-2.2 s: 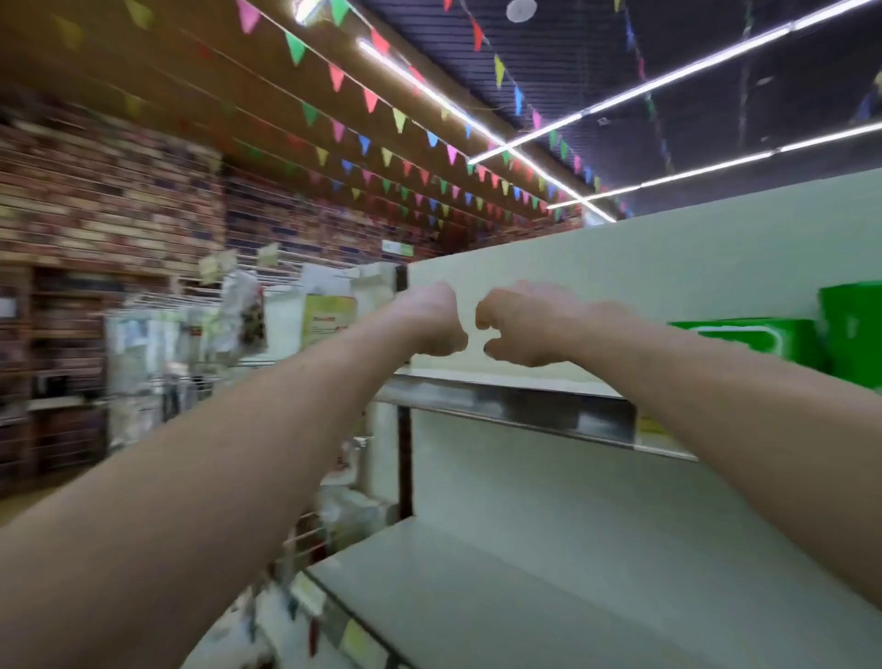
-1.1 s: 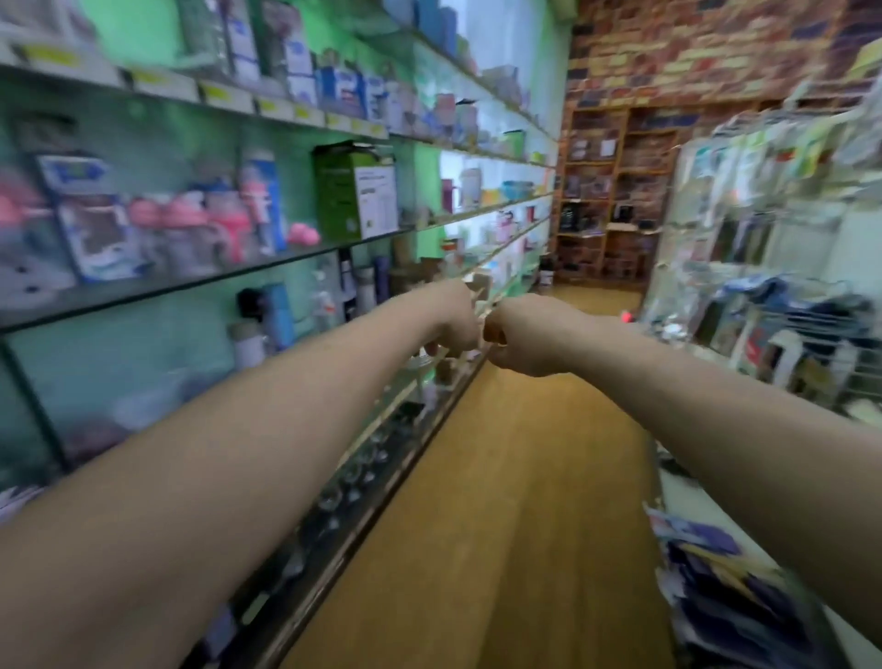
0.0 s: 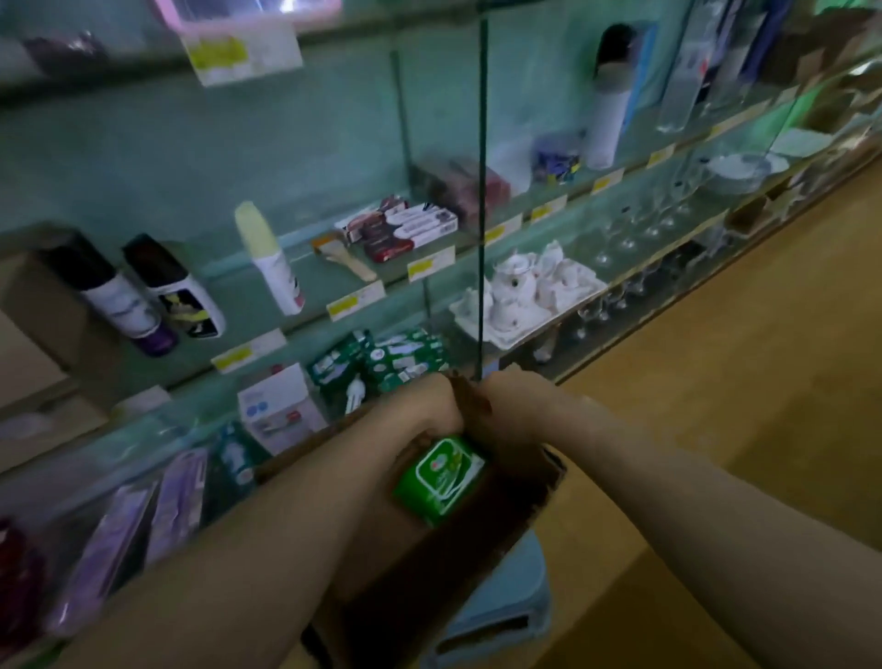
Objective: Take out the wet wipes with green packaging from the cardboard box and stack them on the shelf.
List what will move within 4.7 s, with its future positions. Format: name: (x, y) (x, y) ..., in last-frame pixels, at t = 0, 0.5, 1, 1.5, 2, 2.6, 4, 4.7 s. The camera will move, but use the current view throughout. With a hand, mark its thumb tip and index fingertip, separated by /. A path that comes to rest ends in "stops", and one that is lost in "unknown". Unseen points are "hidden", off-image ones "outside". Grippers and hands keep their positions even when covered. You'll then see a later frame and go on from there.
small green wet wipes pack: (440, 477) (437, 476) (434, 476) (436, 447) (677, 316) hidden hidden hidden
left hand: (454, 421)/(447, 423) (429, 487)/(401, 457) (428, 467)/(420, 475) (438, 429)/(437, 439) (690, 288)/(685, 309) unknown
right hand: (474, 408)/(486, 414) (446, 467)/(456, 442) (430, 460)/(465, 442) (426, 436)/(469, 413) (675, 299)/(722, 284) unknown

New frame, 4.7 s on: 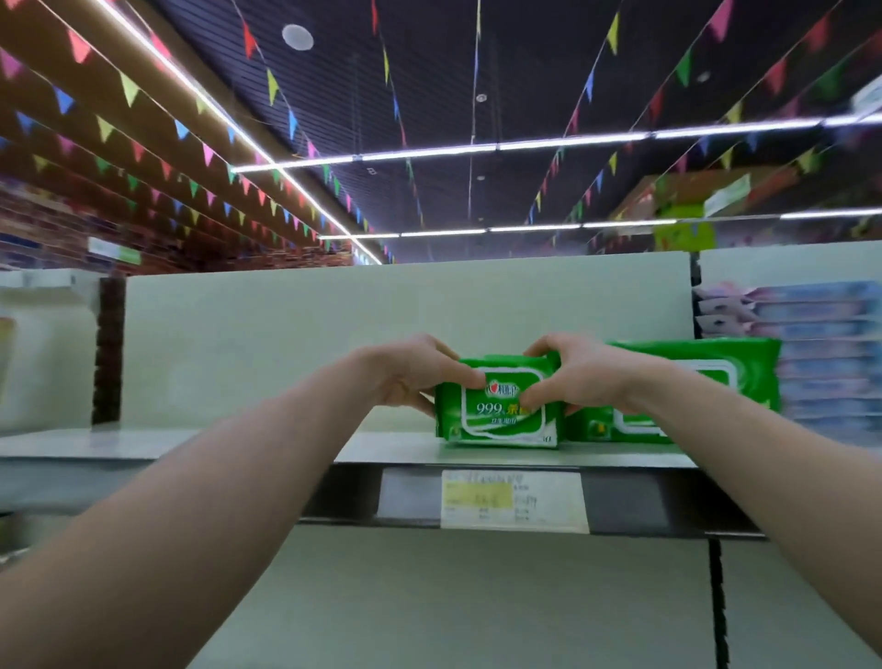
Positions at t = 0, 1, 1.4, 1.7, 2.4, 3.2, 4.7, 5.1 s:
left hand: (486, 384)/(472, 384) (513, 394)/(495, 392) (502, 397)/(512, 370) (496, 402)/(515, 374) (439, 393)/(454, 350) outside unknown
right hand: (520, 407)/(520, 360) (519, 417)/(517, 372) (539, 391)/(511, 353) (538, 386)/(538, 379) (480, 373)/(471, 357) outside unknown

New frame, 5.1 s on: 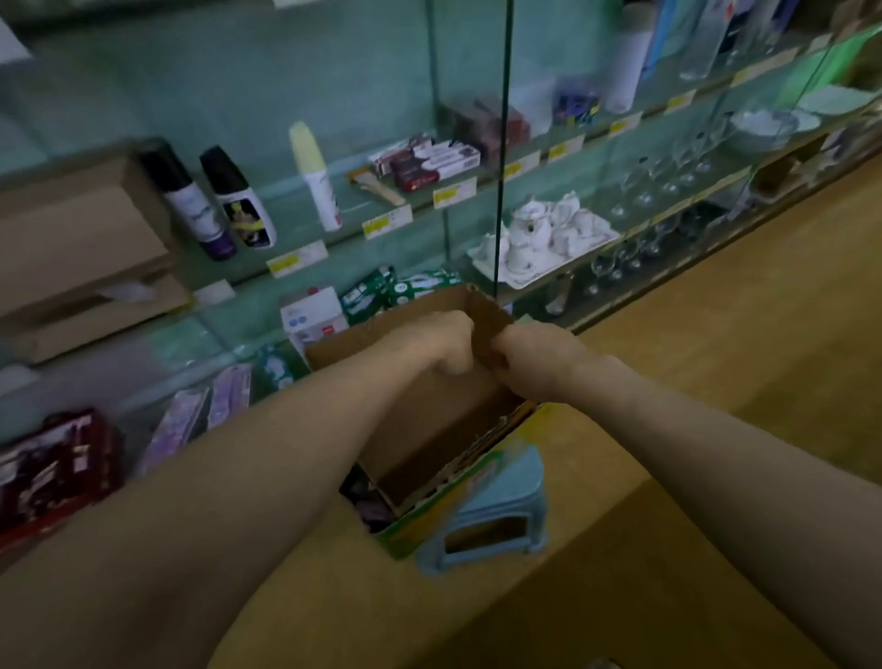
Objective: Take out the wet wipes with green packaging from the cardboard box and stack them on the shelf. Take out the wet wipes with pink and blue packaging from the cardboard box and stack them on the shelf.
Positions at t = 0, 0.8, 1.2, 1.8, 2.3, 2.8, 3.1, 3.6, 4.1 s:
orange and brown cardboard box: (427, 400) (432, 373) (498, 294) (662, 257) (637, 317) (597, 373) (587, 382) (584, 389) (592, 376)
left hand: (461, 358)/(466, 346) (425, 429)/(426, 436) (485, 338)/(483, 342) (671, 282)/(680, 286) (652, 341)/(658, 346) (606, 398)/(606, 402) (592, 410)/(591, 415) (578, 418)/(577, 422) (593, 395)/(590, 394)
right hand: (498, 351)/(509, 362) (467, 402)/(466, 405) (524, 323)/(534, 327) (712, 273)/(715, 273) (677, 330)/(675, 333) (623, 391)/(623, 394) (609, 404)/(609, 408) (597, 413)/(597, 417) (616, 388)/(610, 392)

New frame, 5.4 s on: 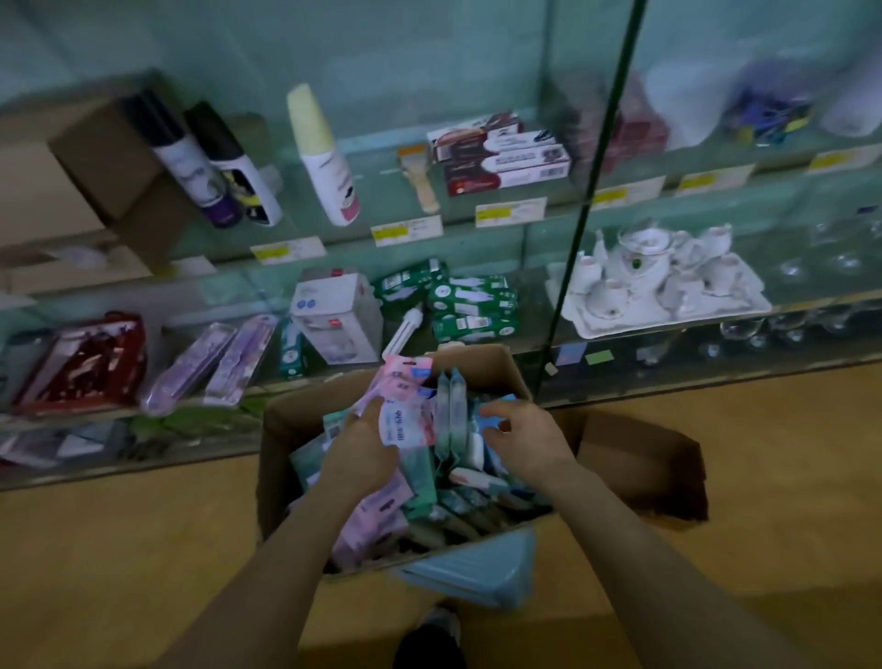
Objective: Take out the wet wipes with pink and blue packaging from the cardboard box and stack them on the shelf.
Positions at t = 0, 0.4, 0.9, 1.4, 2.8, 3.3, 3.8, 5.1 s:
pink and blue wet wipes pack: (402, 422) (375, 426) (373, 424) (336, 444) (345, 430) (383, 403) (423, 374) (872, 441)
pink and blue wet wipes pack: hidden hidden hidden hidden (407, 431) (426, 401) (460, 433) outside
left hand: (408, 432)/(379, 397) (360, 462)/(353, 432) (375, 424)/(355, 404) (321, 432)/(307, 434) (348, 440)/(347, 421) (402, 392)/(421, 402) (434, 411)/(441, 393) outside
right hand: (485, 424)/(477, 406) (410, 450)/(411, 433) (386, 445)/(394, 424) (346, 490)/(377, 451) (405, 428)/(409, 429) (425, 398)/(433, 387) (495, 440)/(507, 429) outside

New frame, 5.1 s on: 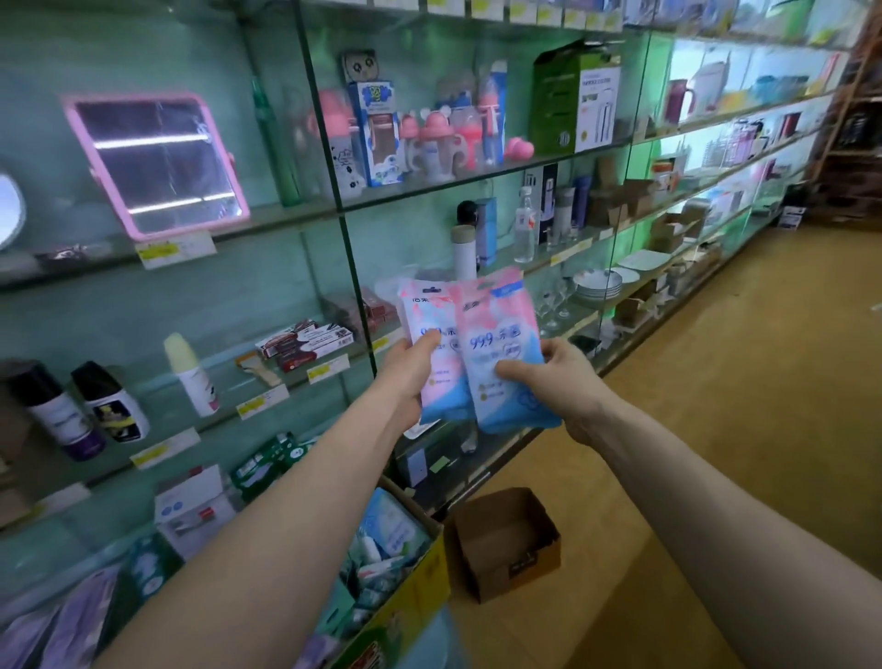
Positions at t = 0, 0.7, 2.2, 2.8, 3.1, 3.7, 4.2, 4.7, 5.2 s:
pink and blue wet wipes pack: (436, 352) (785, 159) hidden hidden hidden hidden hidden hidden hidden
pink and blue wet wipes pack: (502, 352) outside hidden hidden hidden hidden hidden hidden hidden
left hand: (441, 336)/(444, 338) (798, 137)/(802, 138) unknown
right hand: (494, 364)/(518, 352) outside unknown

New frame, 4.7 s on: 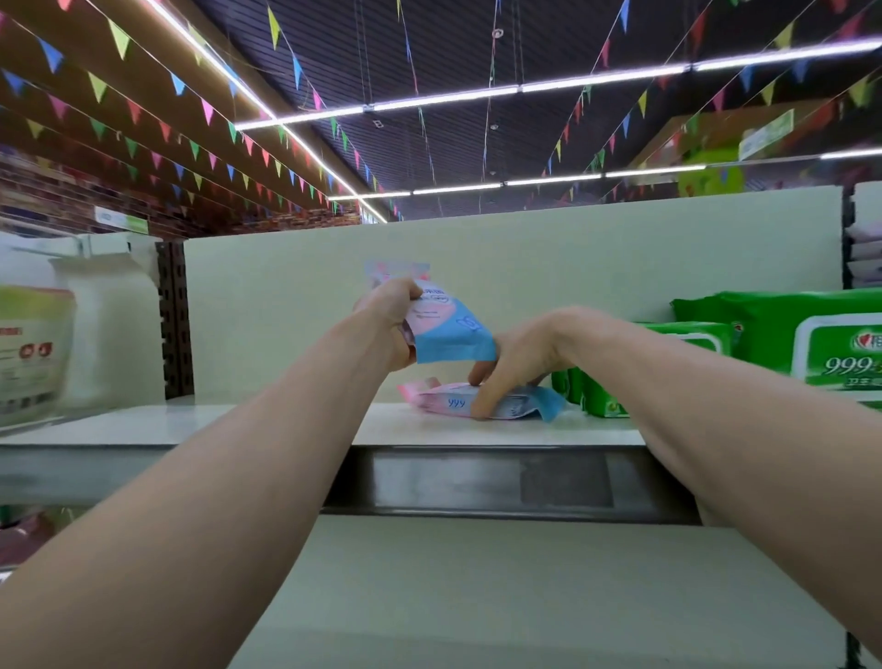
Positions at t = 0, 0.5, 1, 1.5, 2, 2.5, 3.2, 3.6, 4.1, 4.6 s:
pink and blue wet wipes pack: (438, 320) (458, 317) (475, 372) (481, 375) (487, 374) (481, 373) stops
left hand: (425, 302)/(426, 303) (443, 311)/(455, 313) (405, 365)/(414, 370) (435, 346)/(434, 349) (473, 381)/(472, 365) (463, 390)/(464, 373) (442, 380)/(447, 375) (438, 379)/(445, 376) (424, 365)/(439, 373) (439, 376)/(440, 376)
right hand: (469, 413)/(468, 390) (430, 342)/(451, 320) (488, 398)/(464, 358) (509, 411)/(478, 362) (508, 395)/(482, 359) (506, 372)/(492, 359) (522, 361)/(501, 353) (531, 360)/(509, 357) (516, 348)/(499, 357) (520, 353)/(506, 357)

